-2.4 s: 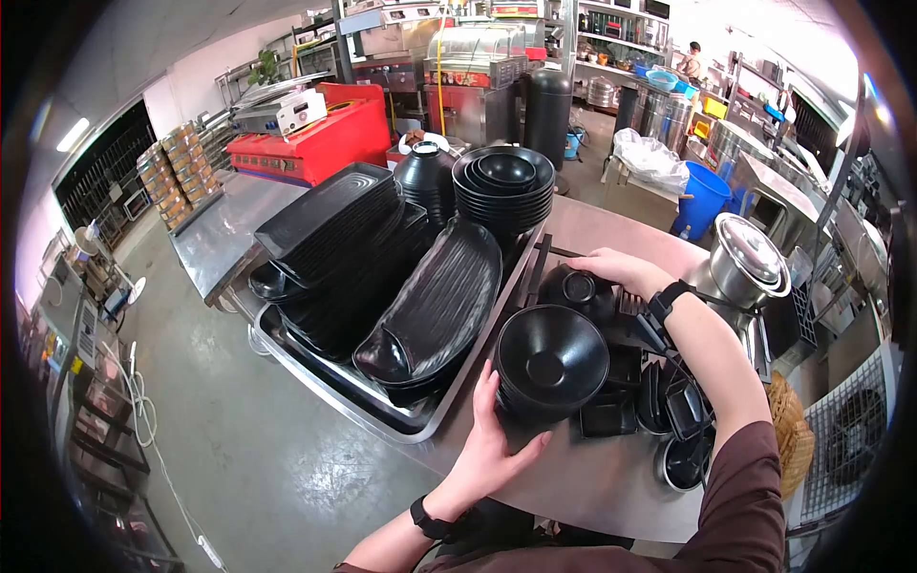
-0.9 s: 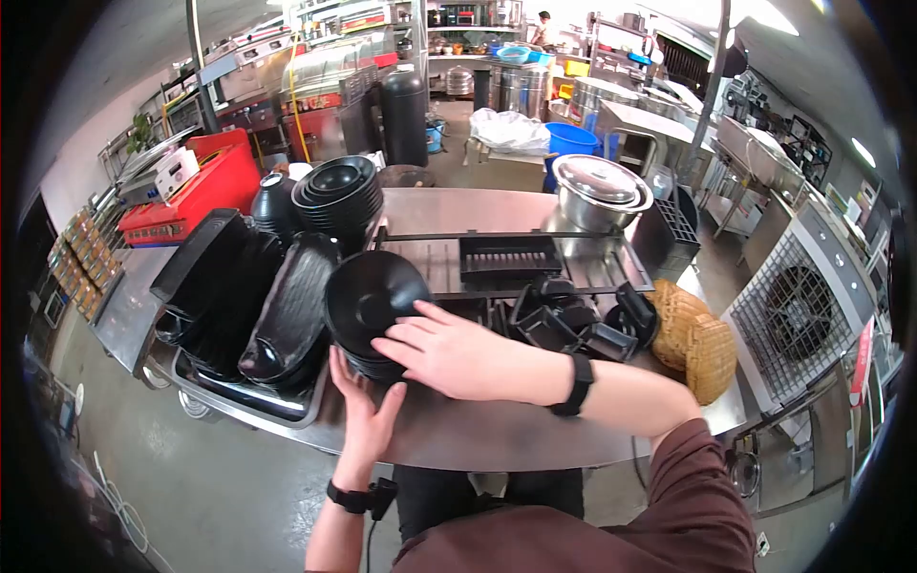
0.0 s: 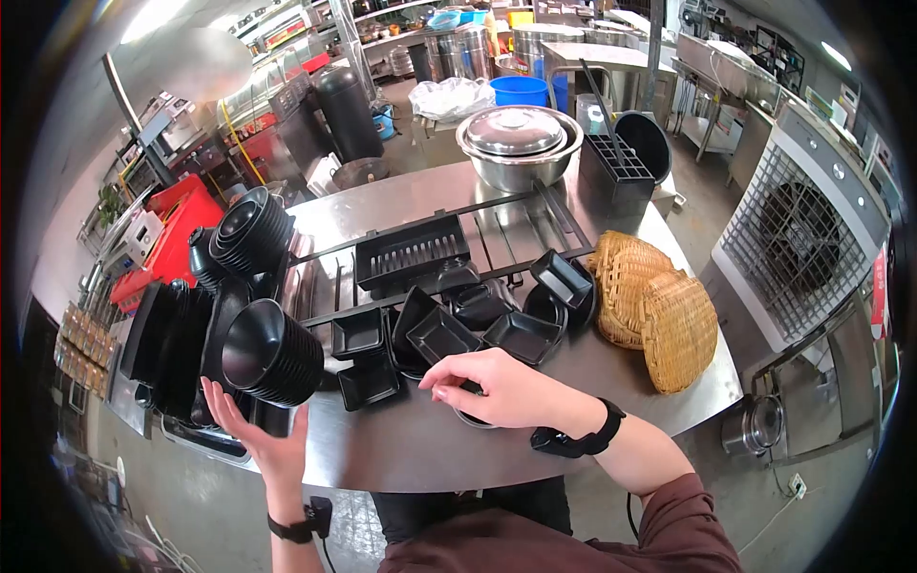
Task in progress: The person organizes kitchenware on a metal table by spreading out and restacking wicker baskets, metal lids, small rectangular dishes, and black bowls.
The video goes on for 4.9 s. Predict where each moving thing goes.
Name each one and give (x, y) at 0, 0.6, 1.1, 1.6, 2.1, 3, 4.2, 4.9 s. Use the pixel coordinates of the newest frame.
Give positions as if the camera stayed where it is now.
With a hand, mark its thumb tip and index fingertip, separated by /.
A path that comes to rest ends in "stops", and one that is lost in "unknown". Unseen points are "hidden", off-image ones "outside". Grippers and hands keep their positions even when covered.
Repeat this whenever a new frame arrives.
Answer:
small black rectangular dish: (458, 276) (458, 276) (458, 276) (458, 276) (440, 266) (452, 324) (456, 343) (388, 399)
nested black rectangular dishes: (443, 338) (443, 338) (443, 338) (443, 338) (443, 338) (442, 350) (428, 354) (361, 400)
small black rectangular dish: (368, 382) (368, 382) (368, 382) (368, 382) (368, 382) (368, 382) (371, 373) (347, 400)
left hand: (292, 404)/(214, 384) (407, 391)/(408, 352) (377, 373)/(374, 361) (367, 364)/(364, 357) (372, 367)/(372, 356) (356, 366)/(361, 370) (351, 353)/(358, 347) (340, 404)/(392, 366)
right hand: (440, 396)/(429, 386) (445, 387)/(433, 380) (447, 388)/(436, 385) (441, 293)/(435, 263) (447, 268)/(438, 248) (440, 327)/(432, 294) (435, 348)/(417, 320) (364, 384)/(345, 356)

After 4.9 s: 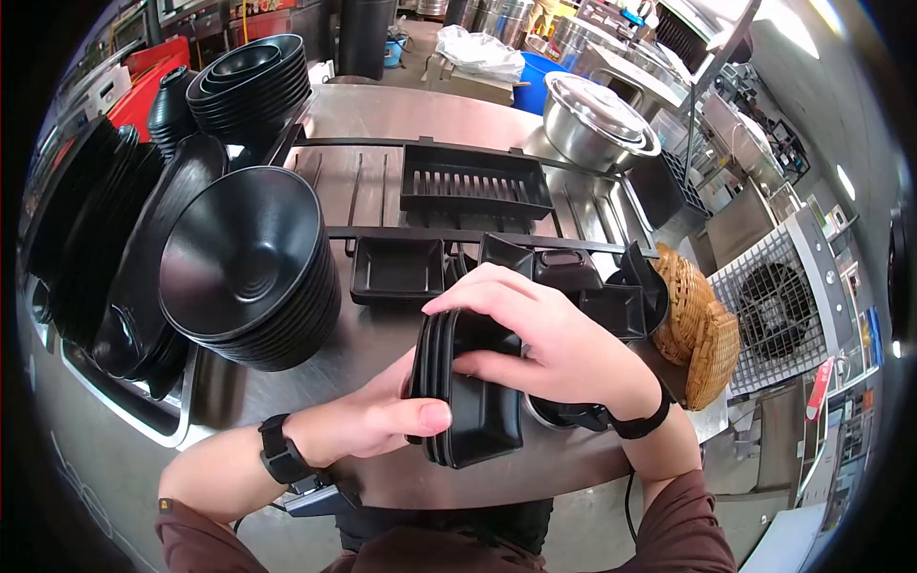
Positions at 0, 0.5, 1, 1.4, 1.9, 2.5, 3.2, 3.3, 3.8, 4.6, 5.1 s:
small black rectangular dish: (484, 390) (417, 327) hidden hidden hidden hidden hidden hidden hidden hidden hidden
nested black rectangular dishes: (437, 388) (377, 345) hidden hidden hidden hidden hidden hidden hidden hidden hidden
small black rectangular dish: (417, 387) (368, 357) hidden hidden hidden hidden hidden hidden hidden hidden hidden
small black rectangular dish: (506, 256) (499, 271) (431, 328) (461, 324) hidden hidden hidden hidden hidden hidden hidden
small black rectangular dish: hidden (485, 319) (490, 319) (504, 286) (444, 313) (456, 321) hidden hidden hidden hidden hidden
small black rectangular dish: hidden hidden hidden hidden (506, 308) (478, 257) (438, 297) (441, 300) hidden hidden hidden
small black rectangular dish: hidden hidden hidden hidden hidden hidden (507, 273) (515, 276) (488, 300) hidden hidden
stack of black rectangular dishes: hidden hidden (401, 334) (420, 331) (408, 324) (423, 329) (408, 313) (411, 315) (442, 329) (490, 344) (474, 145)
left hand: (448, 408)/(487, 336) (359, 286)/(445, 296) (371, 292)/(435, 294) (382, 293)/(453, 288) (378, 294)/(441, 284) (393, 309)/(460, 299) (384, 302)/(448, 290) (388, 305)/(449, 291) (446, 354)/(459, 288) (479, 409)/(457, 269) (480, 388)/(449, 305)
right hand: (459, 365)/(434, 310) (488, 313)/(490, 280) (499, 350)/(486, 286) (518, 281)/(508, 248) (495, 321)/(481, 280) (522, 328)/(524, 285) (528, 319)/(529, 283) (528, 297)/(526, 275) (517, 393)/(511, 369) (465, 388)/(478, 282) (463, 136)/(497, 111)

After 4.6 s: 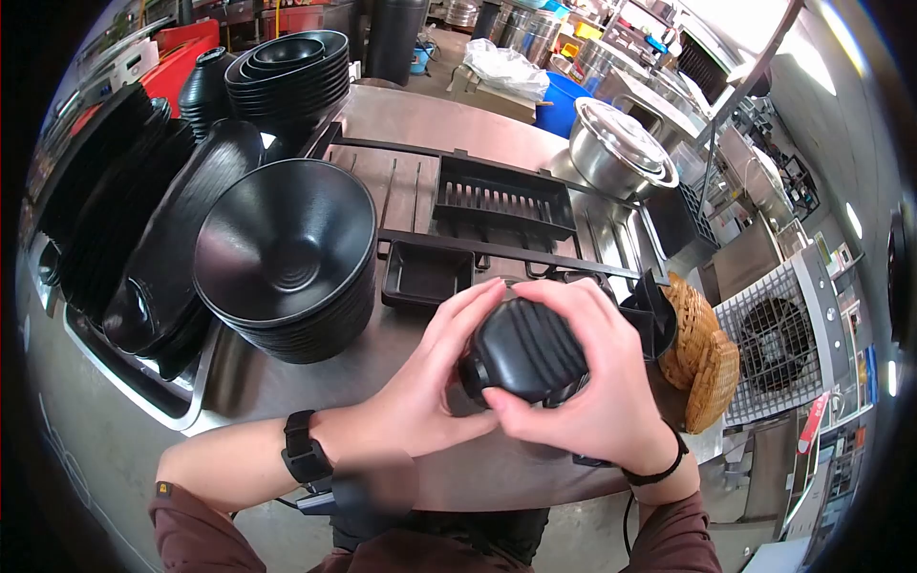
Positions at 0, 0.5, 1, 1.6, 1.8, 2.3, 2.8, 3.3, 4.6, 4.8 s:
stack of black rectangular dishes: (524, 352) (524, 167) (479, 172) stops
short stack of black rectangular dishes: (427, 274) (427, 274) (427, 274) (427, 274) (422, 276) (443, 283) (478, 335) (491, 331) (517, 180) (517, 180)
left hand: (503, 414)/(496, 281) (501, 395)/(480, 314) (498, 393)/(492, 342) (480, 364)/(485, 379) (493, 385)/(497, 406) (487, 371)/(497, 367) (508, 395)/(482, 290) (510, 389)/(479, 293) (491, 369)/(480, 328) (490, 371)/(483, 333)
right hand: (499, 391)/(523, 294) (511, 157)/(540, 135) (472, 156)/(514, 130) (463, 324)/(456, 285) (456, 319)/(454, 286) (472, 308)/(488, 300) (507, 411)/(495, 318) (473, 376)/(481, 338) (632, 396)/(638, 369) (634, 410)/(646, 369)

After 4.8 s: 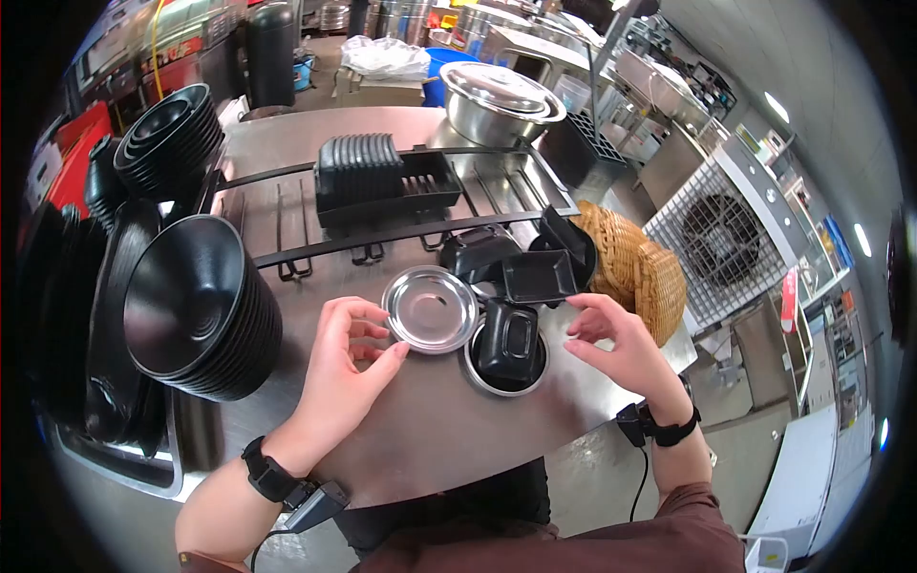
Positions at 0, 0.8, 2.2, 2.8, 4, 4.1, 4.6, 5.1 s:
small black rectangular dish: (539, 276) (537, 278) (360, 326) (361, 357) (327, 335) (328, 333) (333, 332) (349, 342)
small black rectangular dish: (487, 256) (487, 256) (480, 253) (406, 346) (369, 335) (369, 333) (373, 330) (380, 328)
small black rectangular dish: (461, 248) (461, 248) (461, 248) (461, 248) (470, 267) (471, 265) (480, 276) (458, 286)
left hand: (405, 351)/(386, 318) (392, 343)/(379, 315) (404, 365)/(365, 264) (430, 406)/(394, 298) (365, 340)/(378, 291) (364, 339)/(378, 288) (372, 333)/(382, 292) (406, 357)/(394, 293)
right hand: (570, 346)/(569, 303) (555, 322)/(550, 291) (481, 273)/(470, 238) (429, 345)/(402, 296) (488, 289)/(473, 254) (493, 273)/(480, 247) (487, 301)/(476, 254) (458, 315)/(471, 258)

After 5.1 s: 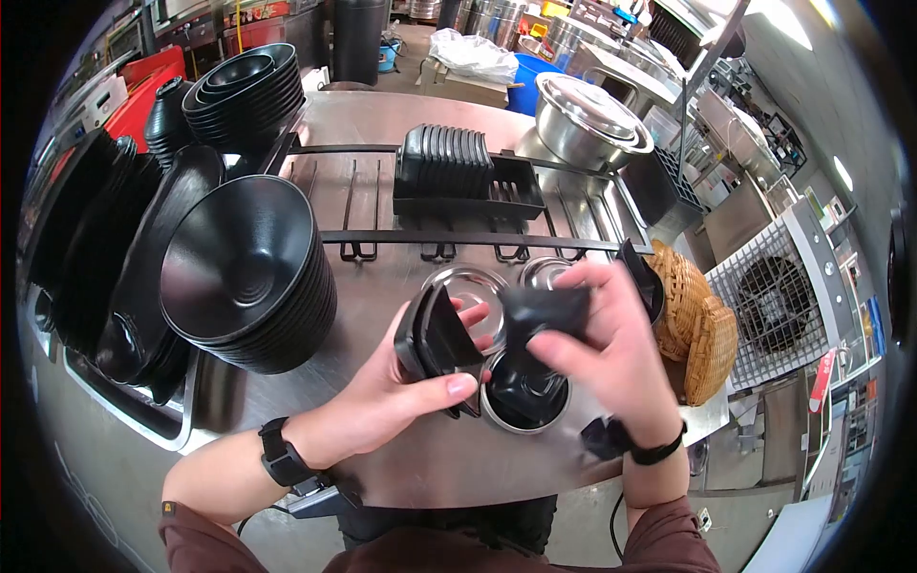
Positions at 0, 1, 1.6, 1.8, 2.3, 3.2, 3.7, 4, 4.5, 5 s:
small black rectangular dish: (408, 344) (388, 335) (387, 334) (406, 352) (424, 337) (512, 162) hidden hidden hidden hidden
small black rectangular dish: (444, 337) (407, 338) (404, 337) (422, 353) (446, 334) (521, 155) hidden hidden hidden hidden
small black rectangular dish: (546, 315) (442, 339) (438, 334) (453, 347) (466, 326) (534, 148) hidden hidden hidden hidden
small black rectangular dish: (527, 384) (527, 384) (572, 340) (551, 364) (481, 309) (526, 136) hidden hidden hidden hidden
small black rectangular dish: (639, 272) (639, 272) (639, 272) (639, 272) (639, 272) (639, 272) (639, 272) (639, 272) (619, 280) (506, 375)
left hand: (468, 374)/(465, 302) (442, 363)/(453, 291) (439, 349)/(448, 287) (470, 386)/(461, 298) (451, 389)/(446, 286) (451, 356)/(425, 289) (453, 355)/(432, 295) (450, 357)/(440, 297) (446, 355)/(436, 303) (472, 429)/(472, 320)
right hand: (532, 343)/(556, 284) (551, 333)/(553, 278) (552, 345)/(554, 296) (571, 306)/(557, 296) (481, 443)/(485, 306) (514, 124)/(551, 123) (563, 221)/(561, 204) (648, 279)/(668, 251) (618, 291)/(626, 291) (516, 414)/(531, 395)

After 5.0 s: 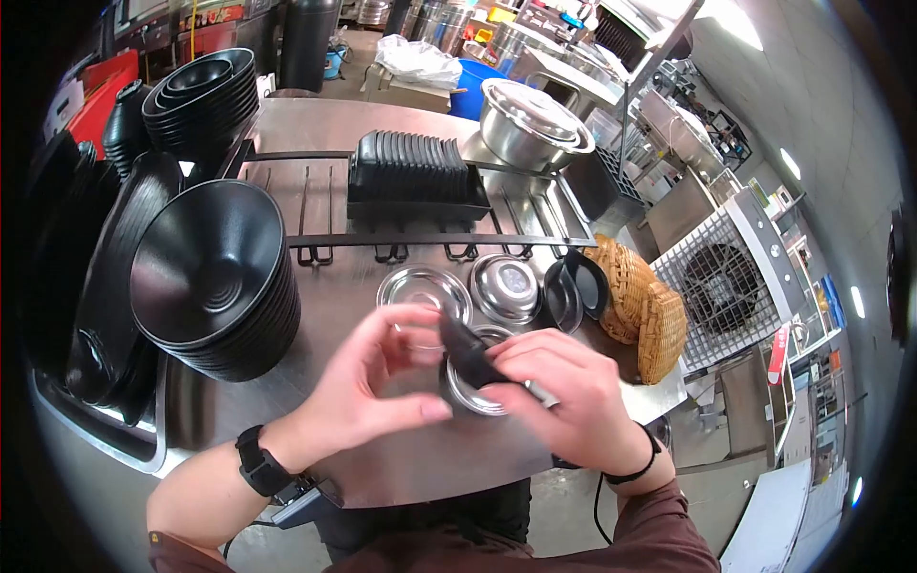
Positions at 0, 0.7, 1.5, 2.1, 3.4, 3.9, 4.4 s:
small black rectangular dish: (473, 358) (399, 331) (389, 326) (423, 325) (467, 169) (471, 168) (477, 165)
black oval sauce dish: (587, 282) (579, 264) (584, 284) hidden hidden hidden (607, 284)
left hand: (446, 413)/(435, 311) (379, 326)/(413, 297) (346, 297)/(411, 299) (399, 335)/(404, 265) (416, 342)/(381, 278) (414, 345)/(381, 277) (414, 345)/(392, 280)
right hand: (486, 395)/(498, 375) (565, 272)/(577, 268) (582, 289)/(590, 280) (578, 258)/(577, 255) (459, 155)/(464, 178) (462, 170)/(449, 177) (574, 325)/(563, 313)

